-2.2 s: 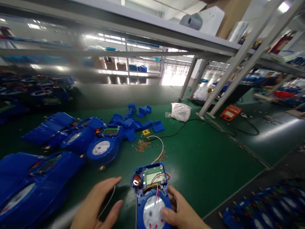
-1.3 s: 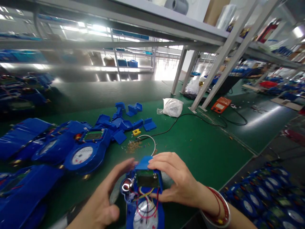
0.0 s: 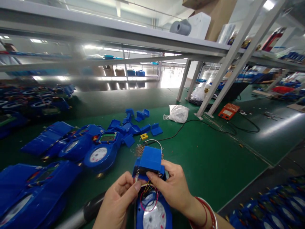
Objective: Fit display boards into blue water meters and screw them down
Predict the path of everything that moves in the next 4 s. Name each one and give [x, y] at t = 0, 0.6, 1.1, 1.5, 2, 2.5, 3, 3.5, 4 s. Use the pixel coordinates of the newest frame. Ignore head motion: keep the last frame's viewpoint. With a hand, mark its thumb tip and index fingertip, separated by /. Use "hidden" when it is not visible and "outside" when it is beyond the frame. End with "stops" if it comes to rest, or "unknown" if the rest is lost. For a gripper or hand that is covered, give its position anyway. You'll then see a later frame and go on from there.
LCD display board in blue holder with wires: [149, 163] [146, 165] [147, 164] [149, 164] [144, 177] [146, 173] [147, 172] [142, 172] [145, 174]
left hand: [142, 180]/[136, 188] [140, 178]/[135, 191] [137, 178]/[135, 192] [141, 181]/[139, 189] [137, 177]/[131, 176] [136, 181]/[133, 158] [139, 181]/[141, 157] [127, 182]/[135, 170] [139, 186]/[140, 161]
right hand: [148, 173]/[145, 170] [145, 172]/[144, 171] [147, 171]/[146, 170] [147, 170]/[146, 167] [143, 181]/[141, 171] [145, 176]/[142, 166] [146, 173]/[142, 167] [153, 177]/[144, 164] [143, 185]/[139, 179]

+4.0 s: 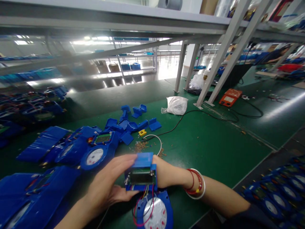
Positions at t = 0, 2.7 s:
left hand: [136, 186]/[134, 162] [145, 199]/[145, 206]
right hand: [139, 185]/[134, 180] [152, 173]/[144, 162]

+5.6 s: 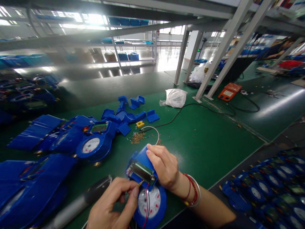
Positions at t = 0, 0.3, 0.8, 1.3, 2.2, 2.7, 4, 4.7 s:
right hand: [153, 159]/[146, 153] [149, 159]/[145, 154] [147, 158]/[144, 158] [147, 157]/[144, 158] [148, 158]/[145, 159] [148, 158]/[145, 159] [150, 157]/[145, 155] [149, 159]/[145, 156]

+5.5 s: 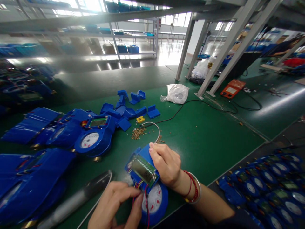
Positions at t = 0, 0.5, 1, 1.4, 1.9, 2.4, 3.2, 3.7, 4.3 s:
LCD display board in blue holder with wires: [142, 168] [142, 169] [143, 169] [141, 171] [140, 171] [140, 174] [139, 173] [134, 164] [138, 164]
right hand: [153, 154]/[147, 152] [153, 155]/[148, 154] [153, 156]/[148, 152] [151, 157]/[145, 153] [148, 157]/[144, 157] [147, 159]/[142, 158] [145, 156]/[142, 154] [162, 166]/[159, 174] [159, 178]/[160, 180]

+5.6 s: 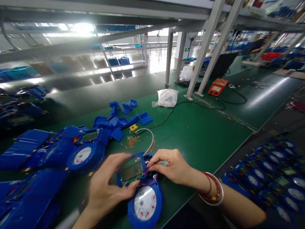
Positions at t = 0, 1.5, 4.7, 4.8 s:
LCD display board in blue holder with wires: [131, 170] [134, 163] [144, 166] [144, 167]
blue water meter with white dial: [145, 193] [145, 193] [153, 184] [153, 185]
left hand: [134, 176]/[130, 158] [135, 168]/[130, 153] unknown
right hand: [148, 168]/[147, 169] [143, 168]/[143, 165] [145, 170]/[146, 150] [146, 171]/[146, 150]

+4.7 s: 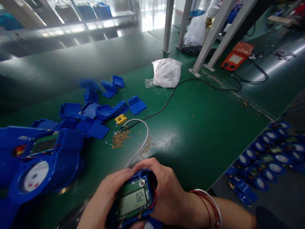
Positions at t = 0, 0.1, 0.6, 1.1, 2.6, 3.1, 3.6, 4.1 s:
LCD display board in blue holder with wires: [133, 200] [133, 201] [134, 198] [131, 200] [130, 203] [130, 203] [129, 204] [125, 207]
blue water meter with white dial: [148, 223] [148, 226] outside outside outside outside outside outside
right hand: [136, 204]/[136, 169] [136, 204]/[136, 169] [135, 210]/[137, 171] [134, 211]/[137, 169] [138, 222]/[124, 176] [138, 203]/[125, 177] outside/[130, 177] outside/[151, 213]

